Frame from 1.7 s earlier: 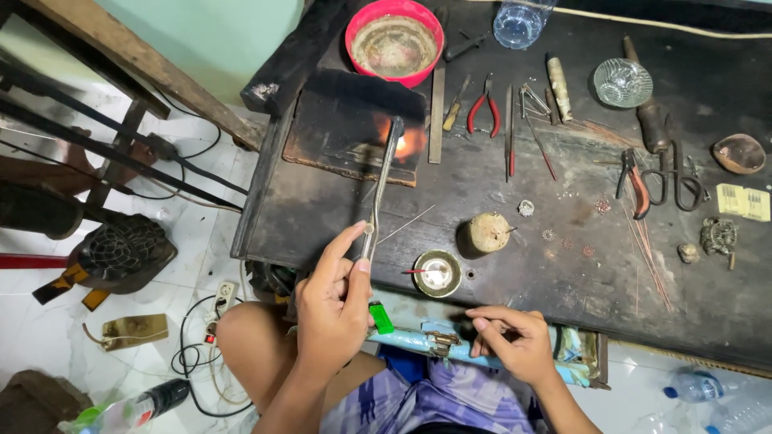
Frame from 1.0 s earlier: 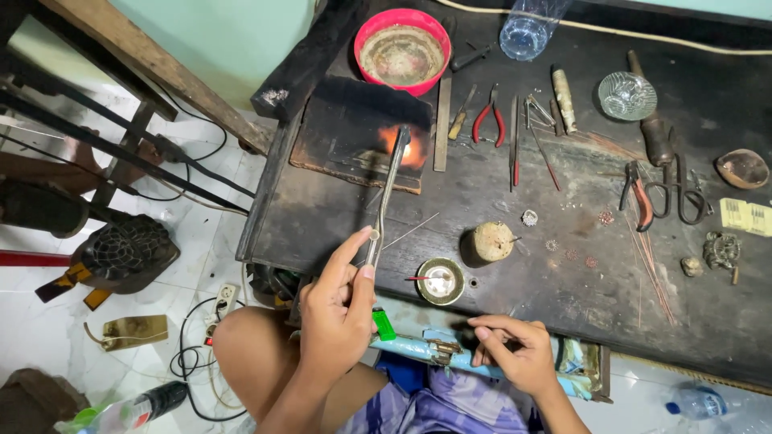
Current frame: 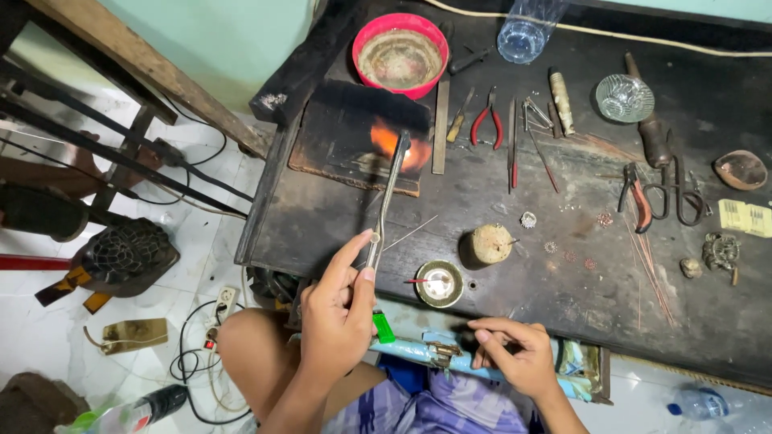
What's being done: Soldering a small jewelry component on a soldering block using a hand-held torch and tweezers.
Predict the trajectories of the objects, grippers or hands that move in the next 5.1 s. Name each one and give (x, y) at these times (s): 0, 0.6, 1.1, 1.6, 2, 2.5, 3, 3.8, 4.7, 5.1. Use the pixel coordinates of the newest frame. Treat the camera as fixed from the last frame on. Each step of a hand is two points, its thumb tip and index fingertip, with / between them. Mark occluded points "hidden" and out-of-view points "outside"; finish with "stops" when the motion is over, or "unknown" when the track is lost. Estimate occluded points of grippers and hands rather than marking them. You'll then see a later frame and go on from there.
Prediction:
metal gas torch with black hose: (382, 221) (381, 220) (382, 220) (71, 312) (63, 160) hidden hidden hidden hidden hidden
light blue workbench drawer: (443, 346) (443, 346) (443, 346) (443, 346) (443, 346) (443, 346) (450, 342) (443, 362) (452, 387) (452, 387)
steel tweezers: hidden hidden hidden hidden hidden hidden hidden (470, 341) (448, 308) (432, 284)
left hand: (365, 273)/(371, 234) (365, 270)/(371, 231) (366, 267)/(371, 231) (59, 306)/(3, 310) (115, 155)/(110, 147) (233, 145)/(228, 146) (258, 191)/(263, 190) (373, 332)/(380, 321) (477, 399)/(494, 382) (465, 285)/(467, 292)
right hand: (480, 332)/(468, 327) (480, 333)/(468, 328) (479, 333)/(469, 328) (474, 333)/(465, 328) (466, 330)/(459, 323) (464, 327)/(460, 319) (462, 328)/(459, 321) (441, 423)/(447, 397) (493, 414)/(488, 382) (548, 292)/(545, 290)

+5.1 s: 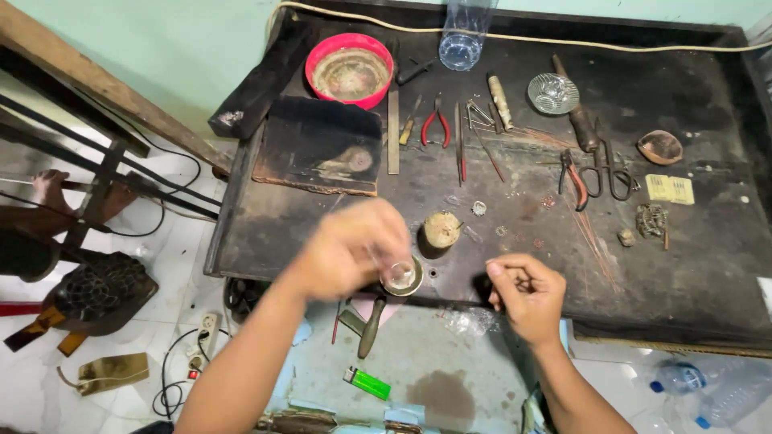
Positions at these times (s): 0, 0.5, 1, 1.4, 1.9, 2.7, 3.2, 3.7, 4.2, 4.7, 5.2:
steel tweezers: (376, 259) (324, 164) (337, 178) (340, 178) (338, 175) (339, 172) (337, 172) (334, 171) (334, 171) (332, 170) (348, 193)
small brass flux bowl with red stick: (402, 276) (402, 276) (402, 276) (402, 276) (395, 273) (507, 265) (522, 144) stops
tiny metal jewelry component: (359, 159) (359, 159) (359, 159) (360, 160) (360, 161) (361, 160) (359, 158) (357, 157) (358, 158) (353, 154) (388, 175)
left hand: (404, 257)/(406, 262) (326, 164)/(330, 159) (341, 174)/(339, 172) (342, 176)/(342, 177) (339, 176)/(339, 174) (339, 172)/(339, 172) (335, 171)/(337, 172) (333, 170)/(334, 171) (333, 171)/(334, 172) (330, 171)/(332, 172) (353, 189)/(355, 190)
right hand: (492, 265)/(490, 263) (467, 272)/(465, 272) (455, 279)/(455, 269) (409, 304)/(421, 259) (385, 296)/(395, 247) (491, 283)/(508, 232) (504, 157)/(540, 114) (501, 163)/(532, 142) (497, 175)/(505, 177) (491, 175)/(500, 171) (522, 247)/(531, 247)

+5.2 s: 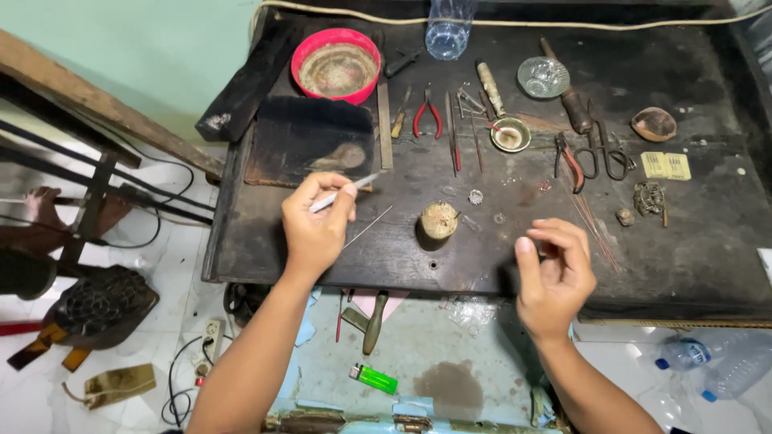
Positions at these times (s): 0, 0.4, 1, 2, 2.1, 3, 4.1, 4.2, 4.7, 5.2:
steel tweezers: (343, 193) (387, 255) (421, 277) (409, 272) (414, 266) (395, 273) (402, 269) (403, 271) (413, 282) (416, 280)
thin needle file with reddish handle: (476, 145) (476, 145) (476, 145) (476, 145) (476, 145) (476, 145) (476, 136) (474, 138) (528, 233) (504, 265)
tiny metal jewelry component: (381, 172) (421, 246) (447, 276) (436, 264) (439, 262) (431, 266) (438, 262) (437, 264) (443, 276) (447, 274)
left hand: (347, 189)/(349, 190) (373, 257)/(369, 262) (414, 275)/(413, 280) (405, 278)/(410, 269) (408, 274)/(412, 267) (412, 272)/(416, 267) (413, 271)/(412, 265) (414, 273)/(412, 267) (420, 282)/(417, 282) (423, 283)/(421, 281)
right hand: (521, 236)/(530, 235) (532, 241)/(539, 244) (524, 232)/(527, 235) (547, 231)/(543, 232) (554, 229)/(550, 229) (491, 171)/(487, 162) (483, 160)/(483, 159) (486, 160)/(486, 158) (541, 252)/(536, 244) (528, 261)/(528, 264)

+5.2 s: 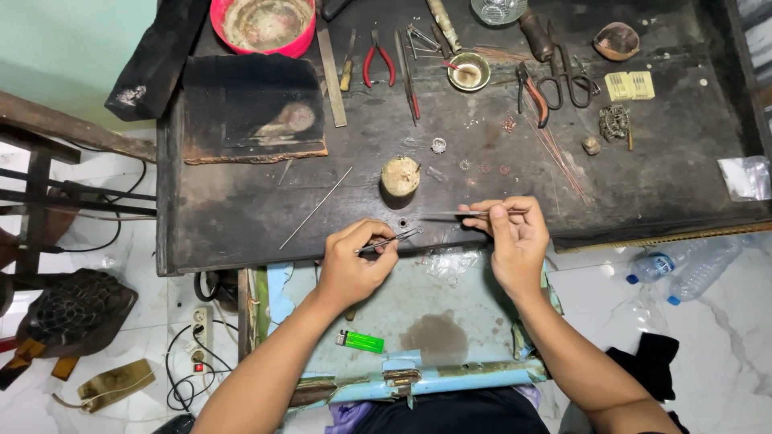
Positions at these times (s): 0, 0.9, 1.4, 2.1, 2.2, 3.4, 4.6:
steel tweezers: (387, 241) (382, 243) (381, 242) (383, 241) (383, 241) (388, 224) (408, 228)
thin needle file with reddish handle: (470, 215) (459, 218) (459, 217) (459, 217) (459, 218) (474, 208) (482, 204)
tiny metal jewelry component: (417, 230) (415, 231) (415, 230) (417, 231) (417, 231) (412, 211) (434, 214)
left hand: (394, 243)/(392, 241) (393, 242)/(392, 239) (391, 243)/(390, 239) (389, 245)/(392, 239) (389, 245)/(391, 239) (383, 232)/(385, 228) (405, 232)/(409, 227)

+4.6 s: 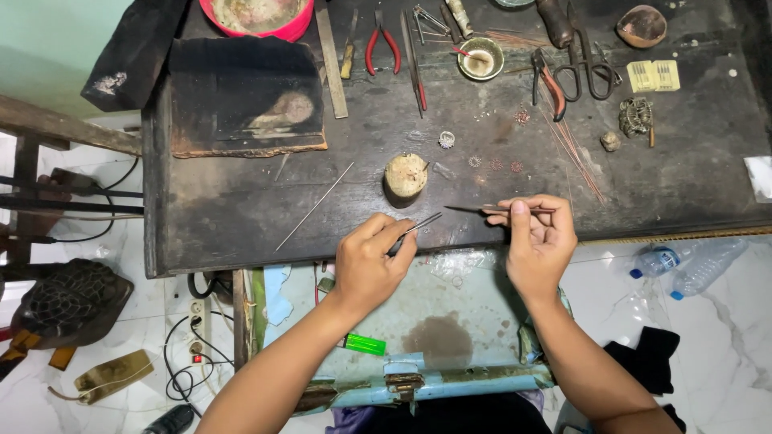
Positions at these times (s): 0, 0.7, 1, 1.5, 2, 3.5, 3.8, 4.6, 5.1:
steel tweezers: (413, 229) (407, 232) (401, 236) (398, 241) (395, 238) (407, 255) (407, 257) (381, 261) (395, 250)
thin needle file with reddish handle: (497, 211) (473, 198) (477, 198) (476, 193) (473, 139) hidden hidden hidden hidden
small clear plastic bag: (458, 262) (458, 262) (458, 262) (458, 262) (458, 262) (458, 262) (457, 262) (442, 243) (451, 237)
tiny metal jewelry component: (440, 215) (431, 213) (425, 217) (421, 221) (419, 218) (430, 239) (431, 239) (425, 235) (421, 233)
left hand: (409, 233)/(413, 227) (396, 241)/(402, 242) (390, 245)/(393, 248) (384, 249)/(387, 248) (381, 247)/(384, 247) (391, 267)/(395, 262) (392, 267)/(394, 265) (371, 266)/(369, 261) (380, 261)/(380, 256)
right hand: (522, 202)/(524, 204) (495, 206)/(505, 211) (491, 210)/(501, 217) (485, 217)/(498, 227) (474, 175)/(482, 179) (462, 286)/(465, 262) (471, 269)/(476, 249) (453, 226)/(445, 205) (444, 250)/(438, 227)

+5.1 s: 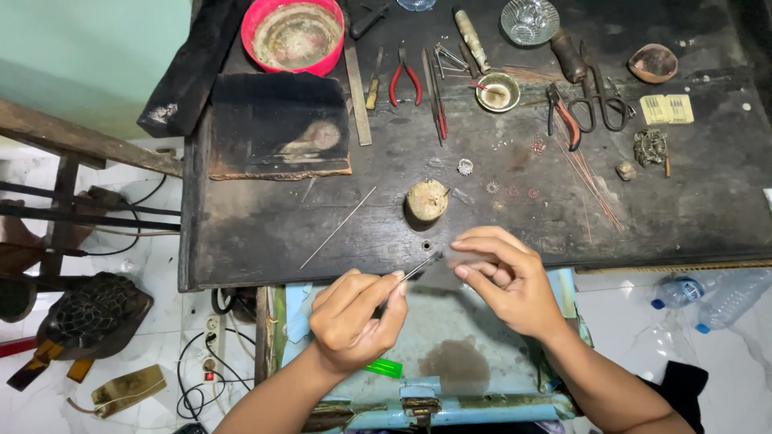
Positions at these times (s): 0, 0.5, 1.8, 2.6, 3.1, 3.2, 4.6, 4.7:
steel tweezers: (414, 271) (414, 273) (415, 277) (414, 273) (405, 268) (408, 269) (426, 287) (426, 287)
small clear plastic bag: (468, 260) (457, 256) (455, 269) (453, 268) (452, 268) (452, 268) (459, 282) (458, 281)
tiny metal jewelry component: (439, 256) (436, 256) (436, 261) (437, 257) (427, 248) (431, 250) (451, 271) (451, 271)
left hand: (400, 282)/(399, 277) (401, 281)/(401, 276) (404, 282)/(405, 279) (403, 276)/(408, 282) (395, 273)/(398, 276) (397, 274)/(400, 277) (412, 292)/(416, 288) (413, 292)/(417, 288)
right hand: (459, 273)/(455, 251) (467, 265)/(460, 241) (468, 269)/(467, 250) (468, 268)/(466, 246) (469, 268)/(467, 247) (468, 268)/(467, 247) (455, 281)/(477, 259) (455, 280)/(476, 259)

